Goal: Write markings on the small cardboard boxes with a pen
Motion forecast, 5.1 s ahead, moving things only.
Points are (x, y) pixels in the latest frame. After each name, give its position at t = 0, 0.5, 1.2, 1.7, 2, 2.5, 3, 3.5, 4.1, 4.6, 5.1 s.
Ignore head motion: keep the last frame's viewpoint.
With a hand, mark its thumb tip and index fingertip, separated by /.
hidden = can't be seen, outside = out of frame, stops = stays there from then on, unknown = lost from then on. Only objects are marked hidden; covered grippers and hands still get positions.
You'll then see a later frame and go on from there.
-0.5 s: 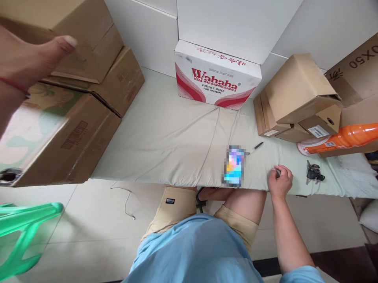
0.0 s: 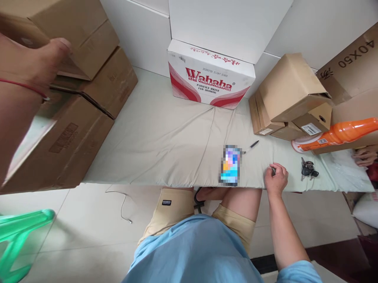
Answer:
small taped cardboard box with corner hole: (94, 66) (155, 116) (205, 173) (193, 171) (183, 166) (198, 170) (195, 174) (194, 178) (192, 176) (197, 185) (191, 172)
right hand: (270, 169)/(269, 166) (270, 169)/(269, 166) (245, 170)/(237, 159) (232, 185)/(233, 167) (222, 190)/(226, 166) (242, 194)/(242, 172) (241, 192)/(241, 180) (236, 191)/(233, 181) (232, 189)/(233, 170) (240, 178)/(231, 171) (244, 204)/(235, 174)

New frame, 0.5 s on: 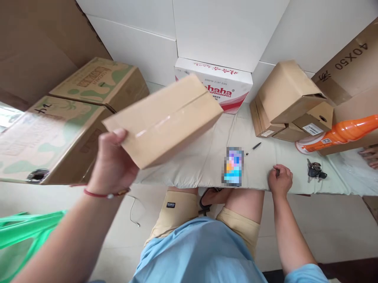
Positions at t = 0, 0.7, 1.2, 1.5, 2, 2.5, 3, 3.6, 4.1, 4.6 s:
small taped cardboard box with corner hole: (164, 119) (207, 169) (196, 168) (187, 163) (200, 166) (199, 172) (197, 174) (196, 172) (199, 180) (194, 169)
left hand: (127, 121)/(135, 110) (176, 211)/(156, 151) (142, 177)/(164, 165) (151, 181)/(157, 167) (166, 180)/(158, 166) (165, 182)/(158, 174) (136, 185)/(151, 183) (139, 187)/(150, 174) (168, 223)/(166, 185) (157, 188)/(156, 174)
right hand: (274, 170)/(273, 168) (245, 167)/(238, 159) (233, 182)/(234, 165) (223, 185)/(226, 163) (241, 189)/(241, 168) (241, 189)/(242, 178) (237, 187)/(234, 179) (233, 186)/(234, 168) (241, 175)/(233, 171) (243, 197)/(235, 170)

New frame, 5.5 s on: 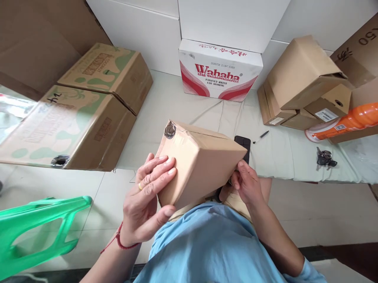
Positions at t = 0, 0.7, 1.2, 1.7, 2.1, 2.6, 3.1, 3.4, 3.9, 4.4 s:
black smartphone: (242, 149) (242, 149) (242, 149) (243, 153) (250, 157) (268, 162) (271, 150) (255, 155) (252, 156) (244, 153)
small taped cardboard box with corner hole: (198, 167) (207, 129) (206, 120) (216, 119) (217, 115) (219, 104) (220, 102) (220, 104) (213, 105) (219, 102)
left hand: (179, 208)/(171, 174) (202, 155)/(179, 119) (196, 132)/(190, 115) (209, 133)/(200, 119) (206, 128)/(200, 120) (211, 118)/(204, 114) (212, 118)/(205, 114) (212, 120)/(205, 116) (205, 120)/(199, 121) (206, 116)/(200, 116)
right hand: (239, 161)/(236, 172) (221, 124)/(219, 123) (241, 142)/(247, 135) (232, 159)/(250, 147) (241, 164)/(250, 159) (269, 174)/(253, 157) (245, 171)/(243, 145) (256, 147)/(231, 147) (256, 151)/(238, 148) (253, 145)/(241, 148)

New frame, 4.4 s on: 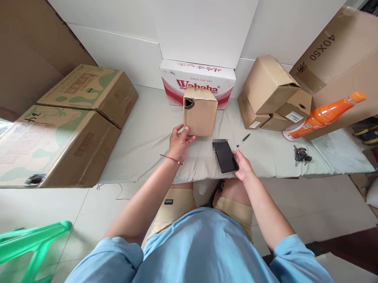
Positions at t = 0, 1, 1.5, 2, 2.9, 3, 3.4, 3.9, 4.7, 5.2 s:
black smartphone: (225, 156) (219, 152) stops
small taped cardboard box with corner hole: (200, 112) (199, 112) (203, 113) (205, 109) (206, 109) (206, 109) (207, 109) (207, 109) (207, 111) (206, 112)
pen: (245, 138) (240, 138) (208, 120) (196, 117) (197, 113) (197, 113) (191, 110) (194, 112) (251, 148) (246, 149)
left hand: (189, 125)/(184, 125) (185, 125)/(184, 118) (190, 129)/(188, 120) (191, 127)/(192, 123) stops
right hand: (236, 148)/(226, 152) (246, 141)/(247, 140) (208, 122)/(208, 115) (197, 117)/(196, 118) (203, 115)/(201, 117) (203, 115)/(201, 117) (199, 114)/(199, 113) (205, 115)/(204, 115) (259, 154)/(253, 146) (227, 164)/(239, 153)

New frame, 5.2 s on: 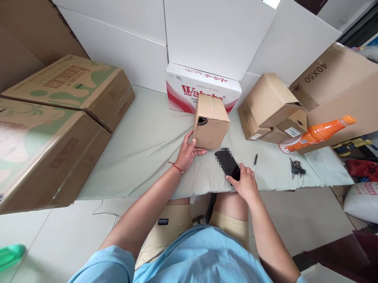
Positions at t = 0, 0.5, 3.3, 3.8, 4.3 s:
black smartphone: (229, 166) (224, 175) (211, 163) (211, 161) (217, 166)
right hand: (228, 175)/(239, 165) (223, 181)/(223, 174) (227, 161)/(197, 161) (230, 158)/(194, 159) (234, 165)/(204, 164)

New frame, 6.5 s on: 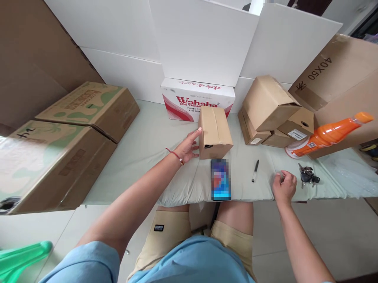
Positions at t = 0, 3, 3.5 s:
large green-patterned carton with corner hole: (50, 165) hidden (43, 172)

